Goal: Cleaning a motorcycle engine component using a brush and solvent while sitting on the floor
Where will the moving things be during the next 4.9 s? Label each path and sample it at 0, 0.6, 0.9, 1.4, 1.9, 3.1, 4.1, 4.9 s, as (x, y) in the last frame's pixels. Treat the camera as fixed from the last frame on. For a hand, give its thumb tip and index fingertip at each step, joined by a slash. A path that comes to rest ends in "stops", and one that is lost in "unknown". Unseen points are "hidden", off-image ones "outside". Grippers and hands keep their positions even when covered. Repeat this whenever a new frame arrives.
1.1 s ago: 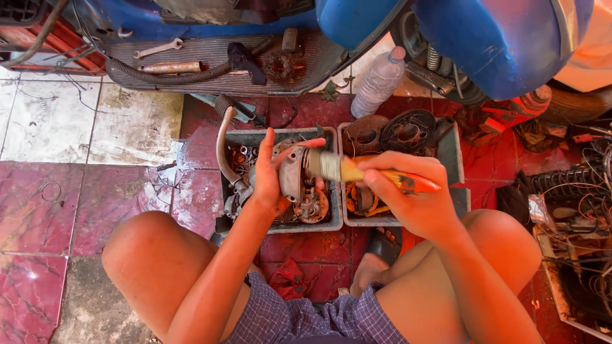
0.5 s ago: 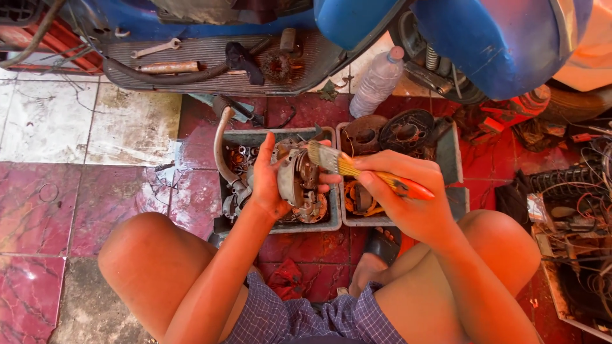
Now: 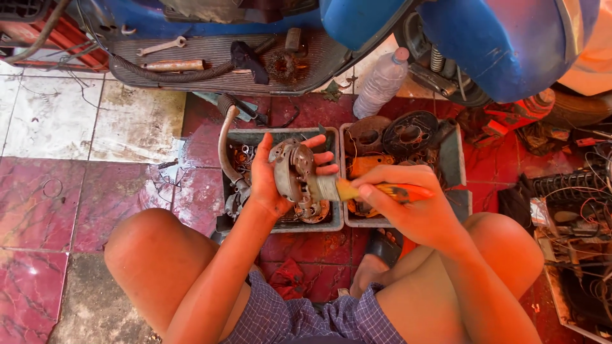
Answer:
gray metal engine housing: (293, 171) (287, 164) (290, 163) (283, 160) (278, 161) (283, 162) (291, 154) (305, 155)
paintbrush with yellow-orange handle: (364, 190) (350, 190) (359, 182) (346, 189) (347, 194) (348, 191) (350, 175) (372, 159)
left hand: (266, 133)/(322, 136) (247, 134)/(301, 128) (252, 133)/(302, 127) (245, 133)/(293, 124) (239, 134)/(289, 123) (244, 136)/(291, 127) (269, 130)/(275, 144) (292, 133)/(298, 151)
right hand: (361, 185)/(355, 190) (352, 185)/(343, 188) (359, 180)/(350, 183) (339, 198)/(331, 192) (340, 198)/(332, 196) (345, 192)/(337, 188) (345, 174)/(339, 170) (370, 156)/(360, 150)

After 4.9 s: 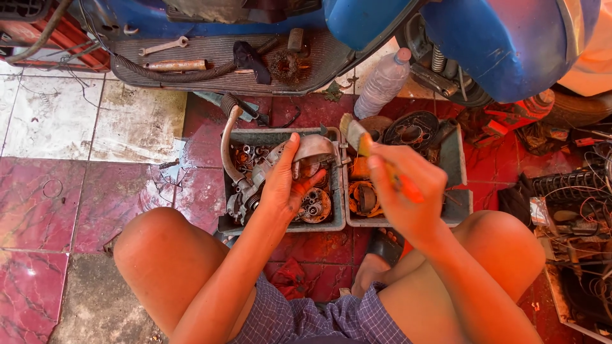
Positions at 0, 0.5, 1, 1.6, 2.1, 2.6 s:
gray metal engine housing: (310, 155) (309, 156) (307, 150) (307, 143) stops
paintbrush with yellow-orange handle: (379, 158) (356, 174) (345, 182) (353, 174) (353, 173) (360, 174)
left hand: (297, 132)/(302, 151) (302, 133)/(304, 152) (287, 134)/(297, 142) (291, 132)/(295, 138) (295, 130)/(295, 141) (297, 131)/(306, 130)
right hand: (376, 155)/(366, 149) (350, 178)/(340, 176) (338, 186)/(331, 180) (354, 169)/(344, 168) (350, 165)/(344, 165) (365, 167)/(355, 168)

